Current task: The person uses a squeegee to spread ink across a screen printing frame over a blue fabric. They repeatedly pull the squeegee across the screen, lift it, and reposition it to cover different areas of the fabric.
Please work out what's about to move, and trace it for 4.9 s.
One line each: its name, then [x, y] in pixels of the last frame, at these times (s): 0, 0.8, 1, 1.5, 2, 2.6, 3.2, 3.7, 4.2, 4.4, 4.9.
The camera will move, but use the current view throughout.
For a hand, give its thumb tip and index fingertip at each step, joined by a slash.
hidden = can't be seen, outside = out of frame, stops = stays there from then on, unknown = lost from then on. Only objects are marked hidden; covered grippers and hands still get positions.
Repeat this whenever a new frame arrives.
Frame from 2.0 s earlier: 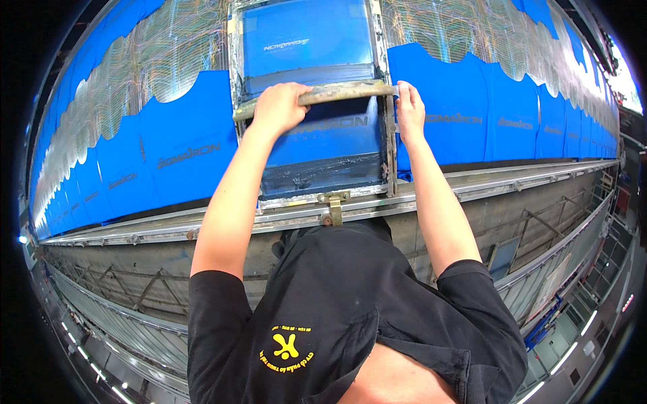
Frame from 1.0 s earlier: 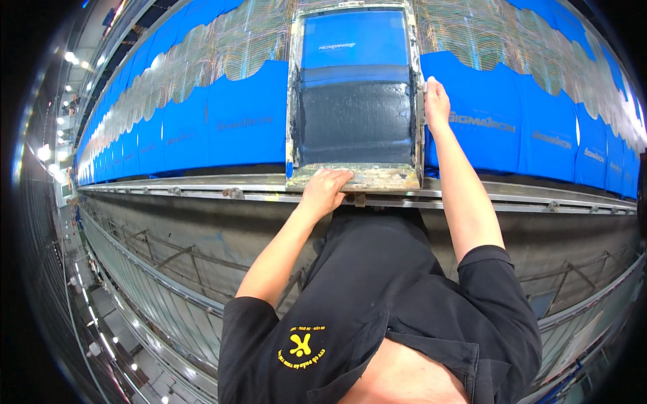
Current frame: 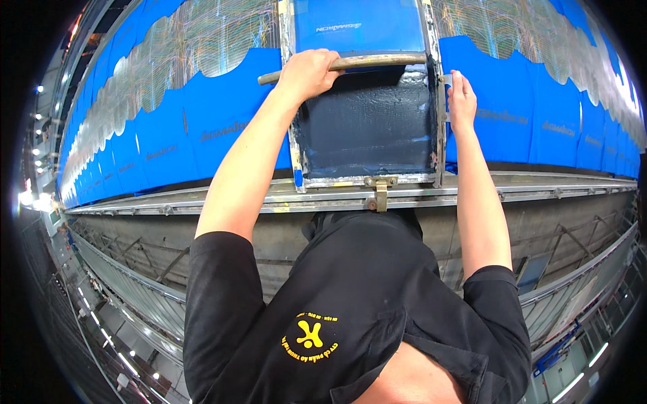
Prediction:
wooden squeegee: [342, 64] [331, 23] [305, 5] [290, 17] [269, 81] [269, 104] [271, 102] [286, 106] [368, 124] [366, 96] [363, 60]
left hand: [340, 70]/[335, 63] [322, 54]/[303, 49] [313, 14]/[296, 13] [301, 20]/[280, 20] [279, 93]/[261, 94] [279, 113]/[258, 114] [280, 108]/[261, 111] [295, 116]/[278, 120] [353, 140]/[348, 128] [348, 106]/[353, 91] [353, 65]/[354, 53]
right hand: [456, 73]/[451, 71] [449, 69]/[447, 67] [450, 72]/[447, 69] [451, 73]/[449, 70] [443, 67]/[444, 63] [439, 70]/[440, 65] [441, 69]/[442, 65] [440, 69]/[441, 65] [447, 70]/[442, 65] [454, 72]/[445, 66] [467, 77]/[454, 75]

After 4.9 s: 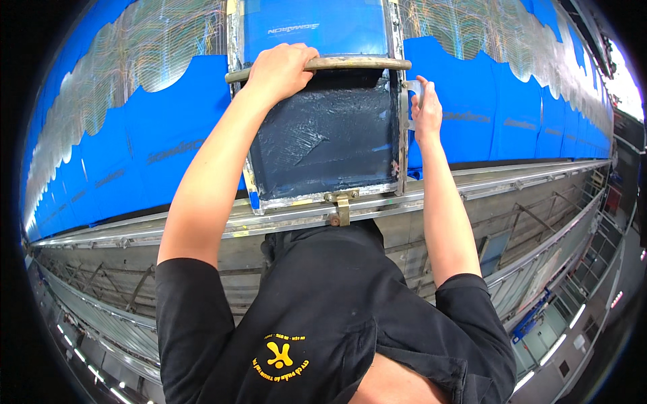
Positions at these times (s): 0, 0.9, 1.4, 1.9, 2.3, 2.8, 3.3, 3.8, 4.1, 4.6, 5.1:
wooden squeegee: [318, 66] [319, 89] [327, 164] [326, 103] [327, 63] [329, 136] [326, 165] [328, 72] [326, 72] [330, 166] [325, 168]
metal screen printing frame: [321, 91] [320, 84] [320, 84] [320, 84] [320, 84] [320, 84] [320, 84] [320, 84] [320, 84] [320, 84] [314, 72]
left hand: [307, 72]/[309, 58] [282, 108]/[261, 94] [277, 184]/[270, 165] [273, 120]/[258, 110] [281, 75]/[261, 68] [285, 157]/[270, 140] [284, 182]/[268, 163] [282, 89]/[261, 84] [280, 89]/[263, 80] [282, 184]/[270, 164] [309, 183]/[317, 162]
right hand: [431, 82]/[416, 77] [369, 92]/[374, 79] [380, 160]/[376, 155] [381, 107]/[389, 101] [368, 67]/[383, 60] [384, 134]/[385, 130] [379, 160]/[383, 157] [370, 78]/[383, 71] [370, 79]/[382, 70] [380, 167]/[380, 155] [407, 75]/[408, 71]

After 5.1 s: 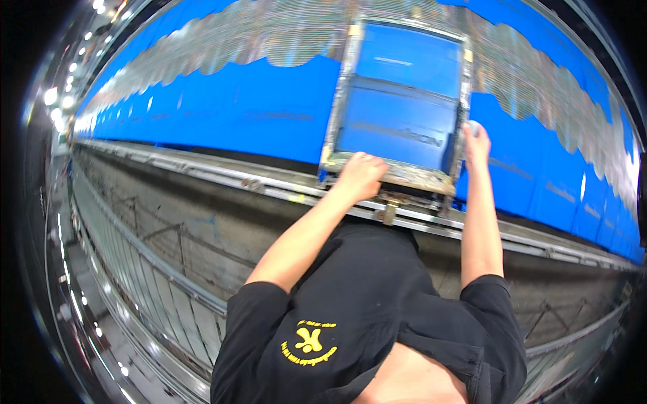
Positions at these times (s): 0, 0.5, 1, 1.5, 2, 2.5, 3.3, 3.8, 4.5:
wooden squeegee: [390, 174] [370, 168] [373, 173] [387, 104] [393, 86] [370, 171] [397, 86] [392, 92] [377, 167]
metal screen printing frame: [402, 103] [389, 91] [390, 98] stops
left hand: [374, 181]/[385, 167] [353, 183]/[368, 163] [354, 183]/[372, 165] [365, 113]/[383, 99] [382, 95]/[388, 84] [351, 178]/[370, 162] [374, 88]/[374, 75] [357, 91]/[346, 82] [330, 168]/[331, 146]
right hand: [472, 124]/[474, 123] [464, 114]/[469, 110] [463, 118]/[469, 115] [459, 118]/[466, 114] [461, 119]/[466, 117] [458, 114]/[465, 111] [468, 112]/[474, 113] [433, 107]/[440, 99] [427, 184]/[424, 171]

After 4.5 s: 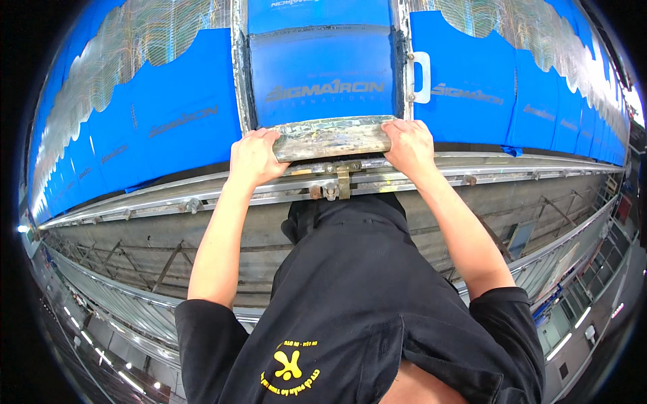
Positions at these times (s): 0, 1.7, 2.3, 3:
wooden squeegee: [332, 138] [329, 135] [327, 95] [327, 60]
left hand: [281, 157]/[273, 133] [286, 152]/[272, 131] [282, 117]/[267, 101] [282, 82]/[267, 68]
right hand: [392, 139]/[385, 127] [391, 122]/[389, 118] [390, 99]/[389, 93] [385, 62]/[384, 53]

